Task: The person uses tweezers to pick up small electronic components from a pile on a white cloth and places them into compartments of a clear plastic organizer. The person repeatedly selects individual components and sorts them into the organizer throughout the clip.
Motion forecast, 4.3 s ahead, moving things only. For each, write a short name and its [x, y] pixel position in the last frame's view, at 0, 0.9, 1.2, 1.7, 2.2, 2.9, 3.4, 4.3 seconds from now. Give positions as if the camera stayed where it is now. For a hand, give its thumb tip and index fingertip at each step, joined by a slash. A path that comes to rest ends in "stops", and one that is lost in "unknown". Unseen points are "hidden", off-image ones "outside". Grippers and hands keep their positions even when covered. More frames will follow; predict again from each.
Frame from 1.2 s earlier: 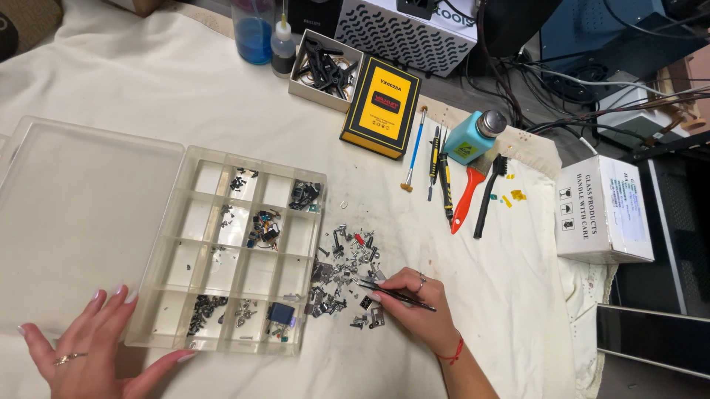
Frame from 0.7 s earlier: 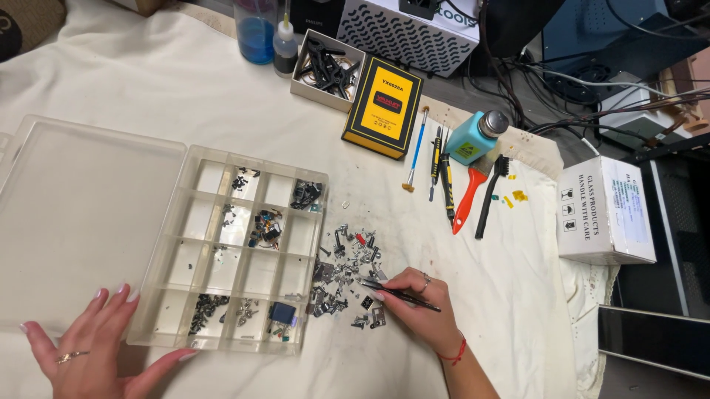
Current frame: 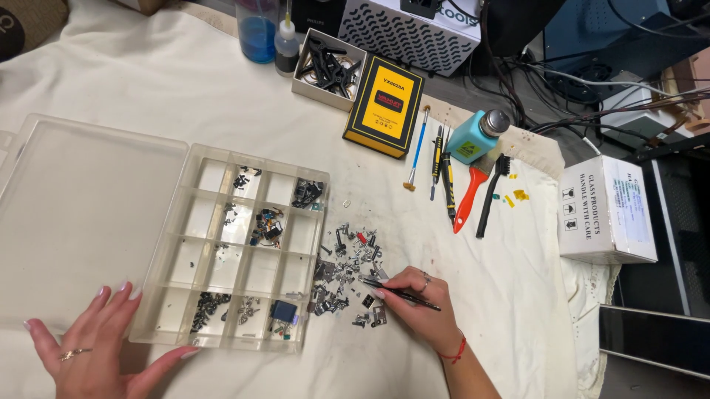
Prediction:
black tweezers: [402, 294] [382, 298] [331, 291] [281, 278] [275, 248] [258, 229] [228, 217] [254, 218]
tiny ring-shaped metal component: hidden [336, 277] [275, 274] [226, 261] [221, 231] [201, 217] [176, 212] hidden
left hand: [191, 348]/[138, 297] [194, 355]/[136, 304] [193, 356]/[133, 307] stops
right hand: [379, 292]/[384, 290] [356, 297]/[365, 292] [305, 295]/[311, 288] [258, 281]/[260, 275] [250, 254]/[249, 245] [233, 237]/[234, 227] [204, 225]/[206, 220] [229, 226]/[231, 214]

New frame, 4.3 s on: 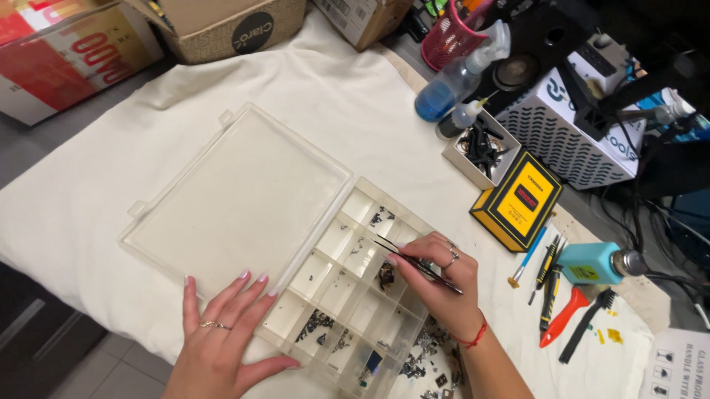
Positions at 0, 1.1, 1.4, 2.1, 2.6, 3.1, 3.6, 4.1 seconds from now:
black tweezers: [419, 266] [521, 360] [521, 355] [521, 334] [518, 331] [519, 332] [521, 332] [525, 334]
left hand: [299, 364]/[274, 298] [290, 348]/[263, 286] stops
right hand: [391, 262]/[400, 254] [498, 347]/[505, 340] [498, 345]/[506, 336] [498, 327]/[501, 319] [495, 325]/[497, 319] [495, 325]/[497, 320] [498, 325]/[500, 321] [503, 326]/[503, 323]

